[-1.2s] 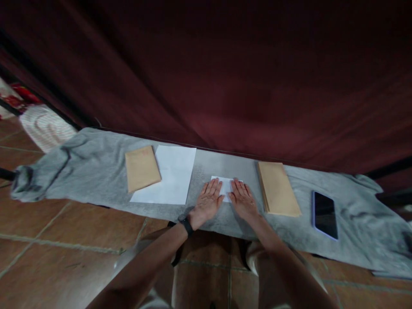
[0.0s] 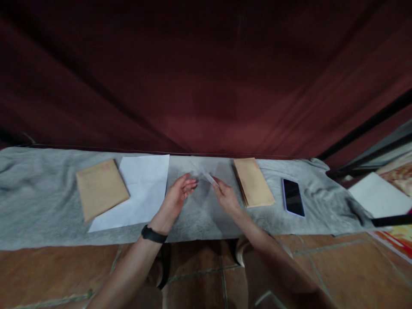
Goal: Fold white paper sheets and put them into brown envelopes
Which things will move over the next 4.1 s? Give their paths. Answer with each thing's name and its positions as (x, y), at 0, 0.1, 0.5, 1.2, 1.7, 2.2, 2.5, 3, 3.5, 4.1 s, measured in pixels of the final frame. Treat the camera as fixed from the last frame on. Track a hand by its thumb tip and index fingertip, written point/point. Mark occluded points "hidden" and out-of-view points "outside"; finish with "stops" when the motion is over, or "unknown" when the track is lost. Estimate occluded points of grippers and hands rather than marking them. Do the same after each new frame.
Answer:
folded white paper: (206, 174) (214, 175) (208, 189) (207, 193) (205, 195) stops
left hand: (189, 179)/(191, 176) (192, 181)/(191, 177) (198, 191)/(198, 180) (192, 190)/(191, 175) (192, 190)/(196, 175) (208, 196)/(205, 184) (211, 204)/(206, 188) (207, 206)/(209, 192) (206, 207)/(207, 194) (202, 208)/(198, 193)
right hand: (214, 185)/(208, 178) (217, 179)/(209, 178) (216, 184)/(215, 184) (220, 196)/(218, 198) (207, 196)/(206, 186) (207, 200)/(204, 188) (209, 199)/(206, 187) (217, 195)/(218, 183) (205, 198)/(203, 187) (209, 196)/(211, 183)

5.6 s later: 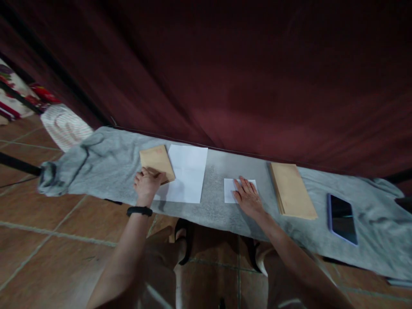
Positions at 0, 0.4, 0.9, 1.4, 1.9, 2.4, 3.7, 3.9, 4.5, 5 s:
brown envelope: (157, 165) (156, 165) (154, 162) (199, 166) (204, 166) (217, 176) (217, 187) (216, 187) (219, 187) (220, 187)
left hand: (164, 174)/(145, 169) (160, 176)/(141, 173) (152, 176)/(139, 174) (194, 174)/(192, 171) (212, 175)/(206, 178) (234, 191)/(233, 196) (217, 204)/(224, 176) (216, 204)/(223, 175) (226, 208)/(231, 174) (227, 203)/(235, 175)
right hand: (235, 192)/(235, 181) (236, 193)/(235, 182) (236, 193)/(235, 182) (236, 193)/(235, 181) (241, 182)/(235, 180) (241, 181)/(237, 181) (239, 189)/(239, 192) (239, 190)/(239, 190) (241, 190)/(240, 188) (248, 189)/(248, 183)

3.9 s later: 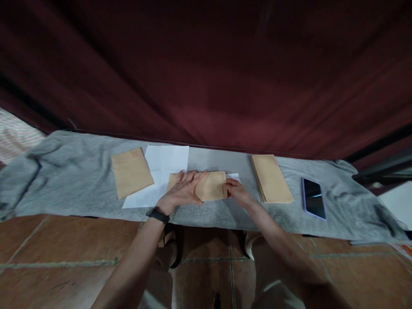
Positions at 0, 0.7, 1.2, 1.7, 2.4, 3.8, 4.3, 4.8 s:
folded white paper: (232, 177) (232, 177) (232, 177) (232, 177) (232, 177) (232, 177) (232, 177) (225, 186)
brown envelope: (199, 186) (201, 186) (203, 185) (204, 185) (209, 184) (208, 189) (199, 186) (191, 184)
left hand: (200, 203)/(205, 173) (211, 205)/(213, 171) (211, 201)/(216, 171) (214, 200)/(219, 172) (208, 198)/(212, 171) (197, 197)/(206, 175) (204, 197)/(214, 173) (195, 196)/(199, 168)
right hand: (222, 186)/(222, 186) (223, 185)/(223, 184) (230, 184)/(230, 178) (222, 186)/(219, 184) (233, 189)/(229, 185) unknown

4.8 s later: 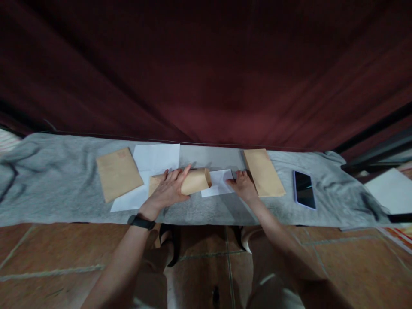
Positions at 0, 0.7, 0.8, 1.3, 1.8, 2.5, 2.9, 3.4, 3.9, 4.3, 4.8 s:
folded white paper: (218, 183) (221, 178) (227, 168) (221, 174) (221, 173) (223, 172) (224, 171) (226, 170) hidden hidden hidden
brown envelope: (182, 183) (179, 182) (179, 182) (176, 181) (186, 178) (198, 179) (197, 178) (198, 176) (206, 164) (202, 167) (201, 163)
left hand: (187, 195)/(189, 166) (185, 194)/(186, 165) (185, 194)/(185, 164) (185, 192)/(184, 162) (192, 191)/(194, 162) (204, 191)/(207, 164) (203, 190)/(207, 164) (205, 190)/(205, 164) (202, 174)/(200, 177) (210, 180)/(206, 177) (210, 179)/(207, 175)
right hand: (228, 181)/(233, 176) (231, 177)/(231, 175) (238, 169)/(236, 169) (233, 173)/(233, 177) (224, 174)/(225, 179) (217, 178)/(216, 185) (220, 179)/(221, 178) (221, 179)/(221, 179) unknown

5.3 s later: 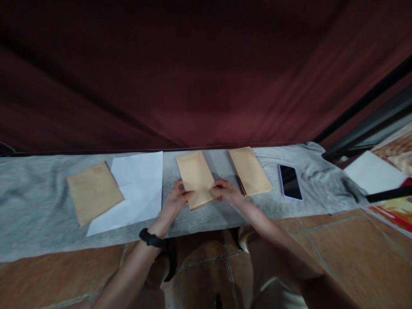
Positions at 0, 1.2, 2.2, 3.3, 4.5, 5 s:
left hand: (196, 193)/(188, 184) (206, 169)/(206, 160) (213, 213)/(214, 195) (205, 212)/(210, 206) (196, 214)/(206, 205) (203, 227)/(204, 209)
right hand: (211, 191)/(213, 191) (203, 202)/(203, 186) (218, 189)/(209, 189) (204, 181)/(204, 169) (214, 202)/(208, 199) (203, 229)/(200, 207)

